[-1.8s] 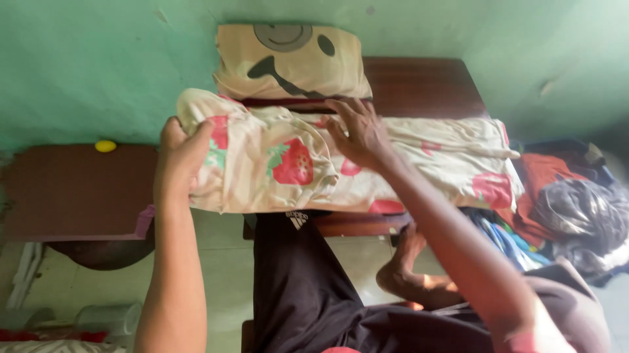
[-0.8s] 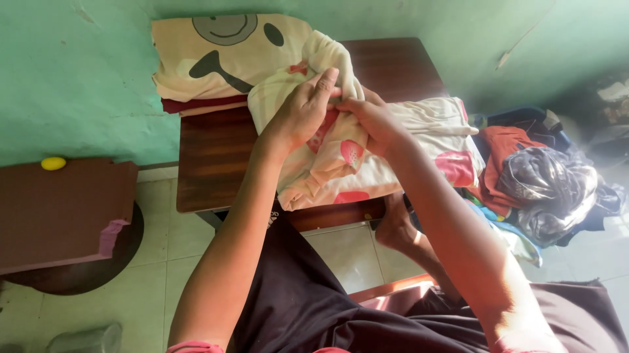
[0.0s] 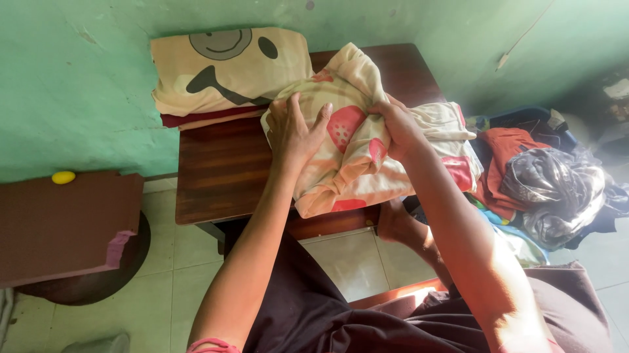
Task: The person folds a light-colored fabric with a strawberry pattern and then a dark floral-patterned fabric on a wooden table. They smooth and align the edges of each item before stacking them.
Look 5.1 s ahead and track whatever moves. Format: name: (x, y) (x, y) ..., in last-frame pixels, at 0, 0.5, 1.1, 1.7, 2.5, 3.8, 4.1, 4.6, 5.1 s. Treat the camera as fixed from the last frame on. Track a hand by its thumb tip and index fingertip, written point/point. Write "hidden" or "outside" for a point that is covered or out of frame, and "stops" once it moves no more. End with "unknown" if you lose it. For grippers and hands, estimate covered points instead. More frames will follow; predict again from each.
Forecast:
cream strawberry-patterned fabric: (356, 142) (355, 145) (356, 146) (356, 146) (352, 153) (363, 154) (362, 142) (359, 152) (379, 142)
left hand: (330, 106)/(299, 95) (329, 105)/(300, 99) (328, 105)/(300, 101) (328, 114)/(304, 104) (294, 124)/(263, 118) (359, 117)/(329, 112) (343, 88)/(326, 101) (319, 116)/(304, 123) (337, 143)/(324, 128)
right hand: (368, 111)/(364, 96) (370, 116)/(367, 101) (373, 119)/(371, 102) (373, 124)/(372, 107) (383, 142)/(398, 120) (378, 128)/(376, 128) (374, 123)/(375, 122) (378, 154)/(386, 126) (402, 129)/(401, 123)

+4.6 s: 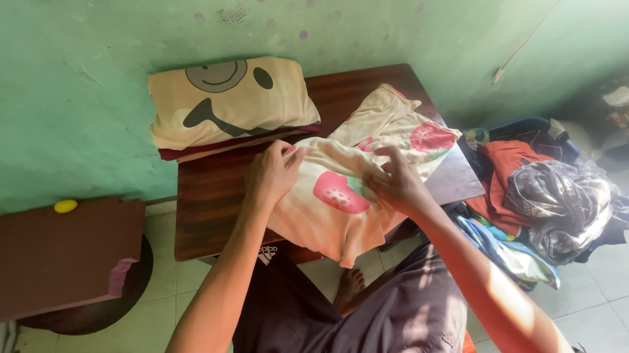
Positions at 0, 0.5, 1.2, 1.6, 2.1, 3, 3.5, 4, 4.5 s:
cream strawberry-patterned fabric: (349, 181) (370, 168) (374, 169) (376, 168) (393, 152) (368, 144) (368, 156) (370, 163) (372, 161)
left hand: (307, 149)/(293, 154) (327, 172)/(314, 157) (346, 160)/(345, 142) (317, 219)/(326, 193) (357, 84)/(355, 87) (325, 152)/(310, 159) (308, 158)/(301, 162) (351, 138)/(330, 121) (310, 136)/(303, 133)
right hand: (367, 183)/(375, 155) (393, 154)/(391, 147) (402, 167)/(411, 142) (401, 235)/(391, 205) (463, 157)/(456, 158) (398, 191)/(394, 189) (422, 199)/(427, 181) (390, 138)/(406, 127) (397, 141)/(409, 128)

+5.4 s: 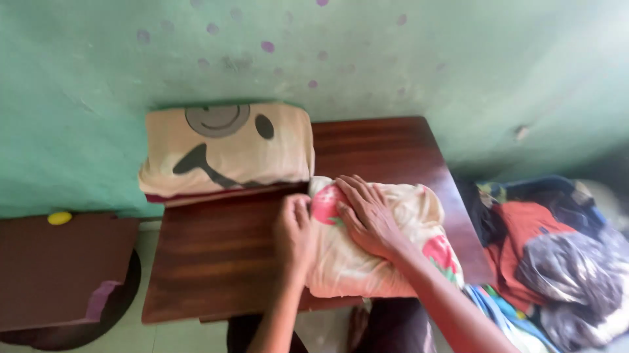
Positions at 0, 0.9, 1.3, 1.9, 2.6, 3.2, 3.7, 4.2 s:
cream strawberry-patterned fabric: (381, 250) (348, 218) (359, 207) (354, 233) (364, 229) (358, 225) (343, 237) (373, 220)
left hand: (300, 201)/(306, 199) (304, 246)/(299, 205) (334, 249)/(327, 238) (310, 301)/(318, 291) (352, 183)/(340, 184) (315, 169)/(312, 177) (277, 216)/(276, 219) (332, 207)/(316, 187)
right hand: (340, 205)/(334, 181) (375, 261)/(375, 235) (403, 250)/(396, 234) (420, 300)/(412, 291) (394, 168)/(395, 171) (410, 168)/(412, 171) (357, 245)/(349, 218) (371, 260)/(366, 229)

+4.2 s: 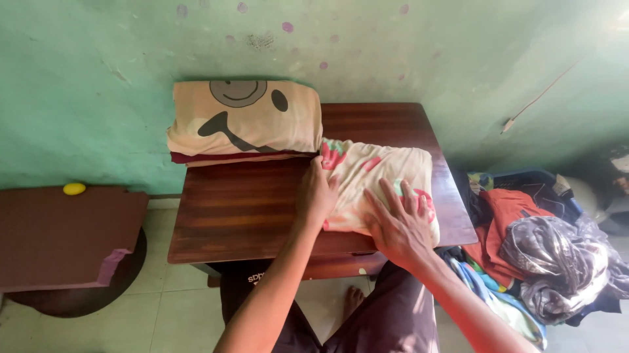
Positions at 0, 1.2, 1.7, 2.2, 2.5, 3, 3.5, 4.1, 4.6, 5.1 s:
cream strawberry-patterned fabric: (374, 186) (379, 195) (386, 194) (379, 193) (374, 189) (372, 194) (371, 209) (343, 223) (384, 163) (392, 157)
left hand: (337, 175)/(322, 158) (341, 214)/(330, 213) (314, 213)/(318, 205) (323, 176)/(319, 157) (366, 176)/(348, 151) (361, 182)/(342, 156) (354, 206)/(333, 179) (382, 162)/(348, 153) (369, 105)/(362, 106) (352, 96)/(341, 91)
right hand: (371, 221)/(367, 193) (347, 148)/(341, 153) (339, 149)/(338, 147) (376, 151)/(365, 134) (388, 172)/(389, 153) (385, 209)/(377, 182) (405, 153)/(415, 138) (404, 197)/(419, 211) (418, 148)/(430, 137) (452, 138)/(461, 135)

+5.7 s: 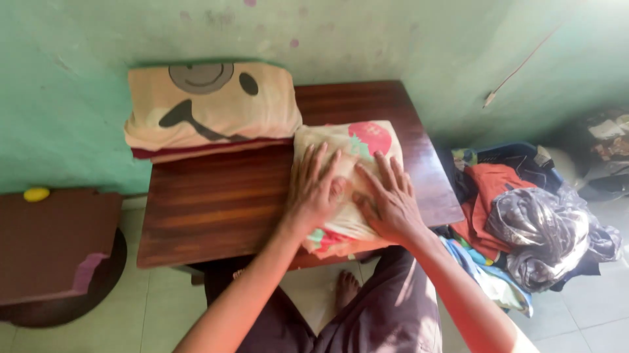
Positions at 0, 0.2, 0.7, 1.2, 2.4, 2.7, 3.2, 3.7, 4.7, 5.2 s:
cream strawberry-patterned fabric: (350, 186) (356, 187) (356, 187) (352, 184) (358, 198) (358, 183) (370, 180) (293, 121) (209, 126) (219, 126)
left hand: (343, 179)/(341, 152) (321, 213)/(321, 203) (306, 239)/(296, 252) (320, 240)/(314, 242) (351, 208)/(332, 179) (304, 189)/(290, 169) (342, 155)/(322, 161) (245, 92)/(231, 90) (210, 108)/(204, 97) (210, 104)/(198, 85)
right hand: (358, 199)/(358, 168) (367, 219)/(363, 192) (362, 238)/(346, 236) (353, 238)/(345, 241) (356, 166)/(355, 127) (386, 153)/(408, 167) (392, 168)/(411, 176) (327, 102)/(344, 92) (215, 105)/(220, 95) (245, 97)/(243, 76)

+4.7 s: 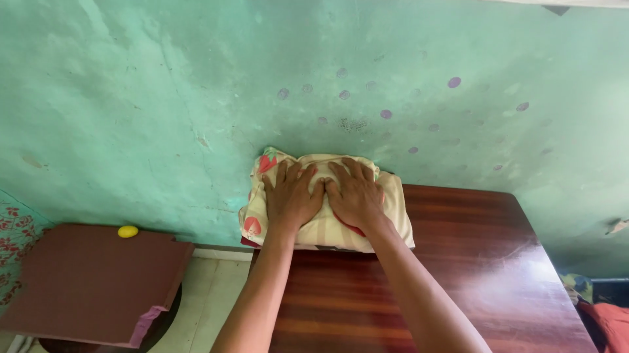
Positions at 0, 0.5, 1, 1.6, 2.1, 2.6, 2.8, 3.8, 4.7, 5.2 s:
cream strawberry-patterned fabric: (314, 196) (329, 204) (323, 200) (321, 201) (319, 197) (321, 196) (324, 193) (326, 204) (325, 191) (325, 191)
left hand: (322, 182)/(315, 167) (326, 182)/(317, 160) (279, 179)/(259, 161) (327, 179)/(322, 163) (279, 156)/(277, 150) (283, 226)/(311, 197) (284, 220)/(309, 198) (315, 196)/(302, 168) (412, 316)/(391, 277) (410, 314)/(390, 278)
right hand: (327, 180)/(330, 167) (361, 181)/(362, 159) (381, 196)/(382, 176) (337, 183)/(337, 165) (343, 177)/(343, 162) (368, 222)/(343, 205) (381, 229)/(356, 213) (378, 213)/(377, 191) (417, 301)/(420, 270) (422, 312)/(424, 282)

